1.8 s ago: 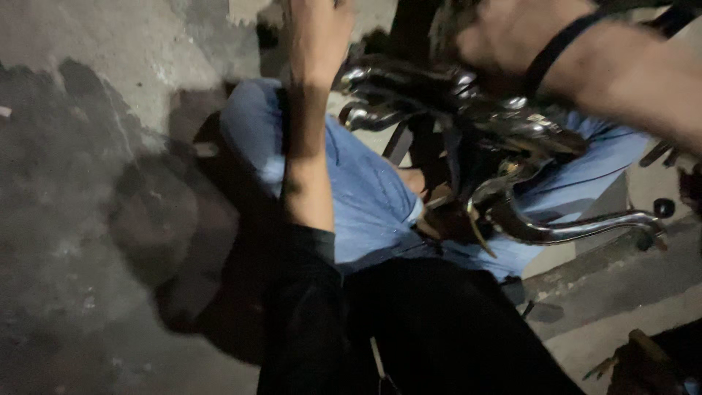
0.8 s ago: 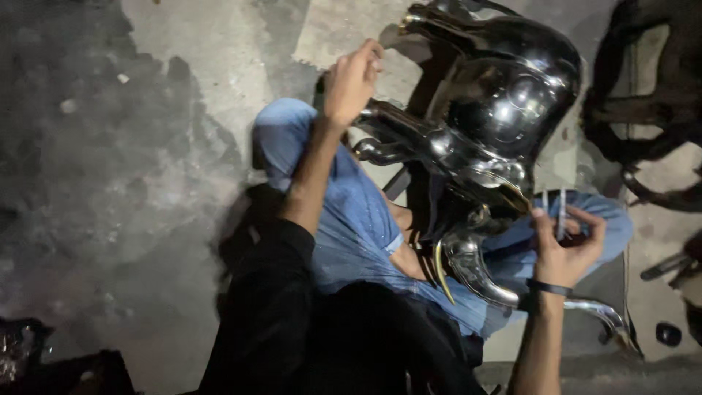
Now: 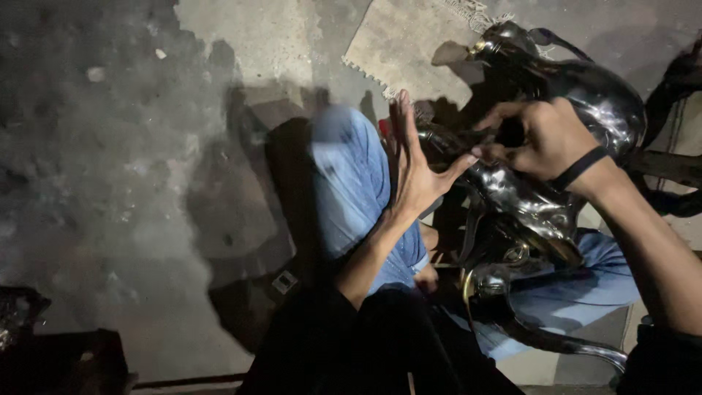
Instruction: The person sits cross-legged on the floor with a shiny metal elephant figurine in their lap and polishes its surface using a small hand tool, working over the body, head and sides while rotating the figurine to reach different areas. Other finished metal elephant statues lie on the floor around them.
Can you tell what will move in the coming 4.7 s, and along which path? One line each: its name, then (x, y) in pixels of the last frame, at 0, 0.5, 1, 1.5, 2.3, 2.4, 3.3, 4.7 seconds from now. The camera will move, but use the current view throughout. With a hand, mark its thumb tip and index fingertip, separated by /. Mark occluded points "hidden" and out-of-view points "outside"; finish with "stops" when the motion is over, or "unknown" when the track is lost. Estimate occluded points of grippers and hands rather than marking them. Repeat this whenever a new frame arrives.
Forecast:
small two-pronged metal hand tool: (494, 137) (495, 132) (493, 134) (462, 138) (418, 143) (416, 146) hidden hidden
left hand: (474, 159)/(402, 99) (470, 148)/(399, 89) (474, 150)/(400, 89) (440, 71)/(448, 33) (410, 50)/(415, 23) (409, 50)/(414, 23) (416, 122)/(389, 79) (468, 149)/(378, 108)
right hand: (487, 153)/(485, 129) (501, 147)/(496, 119) (496, 146)/(490, 124) (470, 127)/(474, 121) (420, 165)/(426, 169) (420, 169)/(427, 173) (459, 158)/(456, 144) (428, 131)/(438, 122)

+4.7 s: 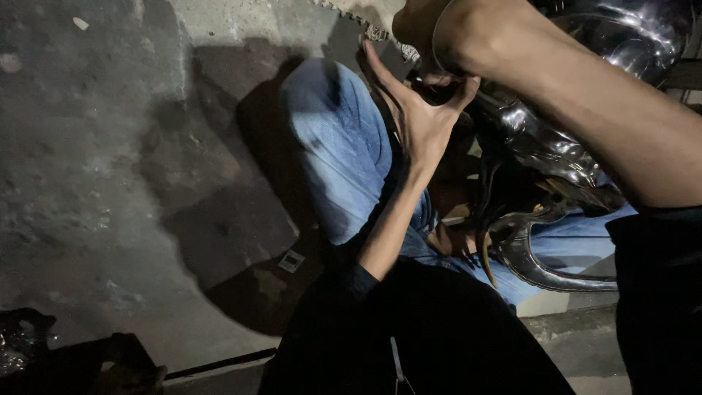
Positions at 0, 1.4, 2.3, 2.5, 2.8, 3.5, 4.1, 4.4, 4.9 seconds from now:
small two-pronged metal hand tool: hidden hidden (459, 72) hidden hidden hidden outside (644, 235) (657, 225)
left hand: (478, 83)/(364, 47) (469, 108)/(383, 37) (454, 93)/(438, 13) (458, 93)/(437, 9) (459, 88)/outside (460, 92)/(428, 0) (440, 54)/(435, 18) (485, 106)/(482, 78) (597, 88)/(642, 45)
right hand: (427, 67)/(438, 54) (463, 53)/(474, 37) (480, 90)/(496, 99) (496, 79)/(500, 76) (488, 79)/(491, 62) (497, 70)/(509, 61) (676, 186)/outside (624, 241)/(647, 218) (637, 221)/(669, 210)

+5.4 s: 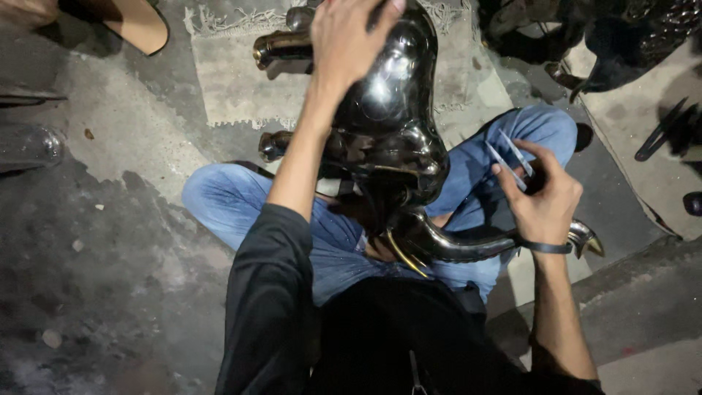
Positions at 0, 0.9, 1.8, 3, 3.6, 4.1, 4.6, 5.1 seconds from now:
smooth dark metal elephant figurine: (384, 108) (378, 107) (403, 111) (408, 107) (380, 135) (290, 192) (295, 174) (325, 167)
small two-pronged metal hand tool: (513, 160) (629, 190) (642, 202) (553, 226) (591, 184) (500, 125) hidden hidden
left hand: (398, 3)/outside (307, 15)/(299, 33) (327, 7)/(310, 25) (336, 6)/(307, 32) (260, 81)/(255, 102) (128, 249)/(156, 254) (230, 290)/(247, 295) (333, 275)/(309, 266)
right hand: (497, 167)/(518, 143) (627, 186)/(632, 191) (634, 198)/(631, 208) (523, 216)/(535, 237) (545, 177)/(567, 200) (467, 134)/(496, 142) (410, 31)/outside outside

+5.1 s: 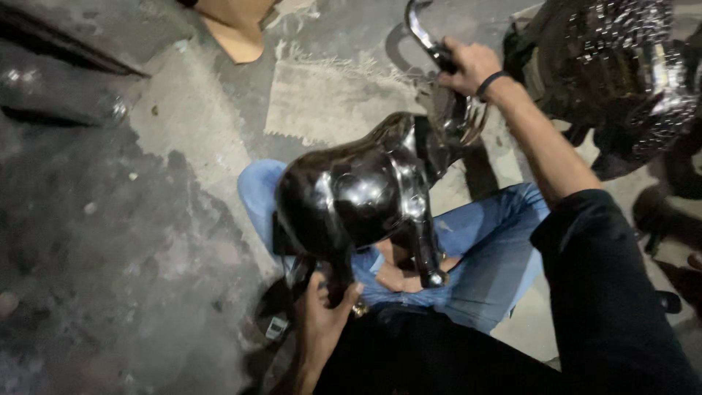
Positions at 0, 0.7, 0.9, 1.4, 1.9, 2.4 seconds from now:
smooth dark metal elephant figurine: (365, 192) (359, 184) (360, 186) (346, 188) (347, 184) (356, 185)
left hand: (357, 285)/(334, 273) (359, 284)/(329, 256) (362, 278)/(338, 253) (357, 263)/(326, 245) (368, 248)/(362, 241) (398, 254)/(394, 253)
right hand: (437, 78)/(442, 42) (448, 86)/(466, 78) (447, 131)/(456, 122) (426, 128)/(432, 118) (390, 94)/(393, 57) (397, 99)/(398, 65)

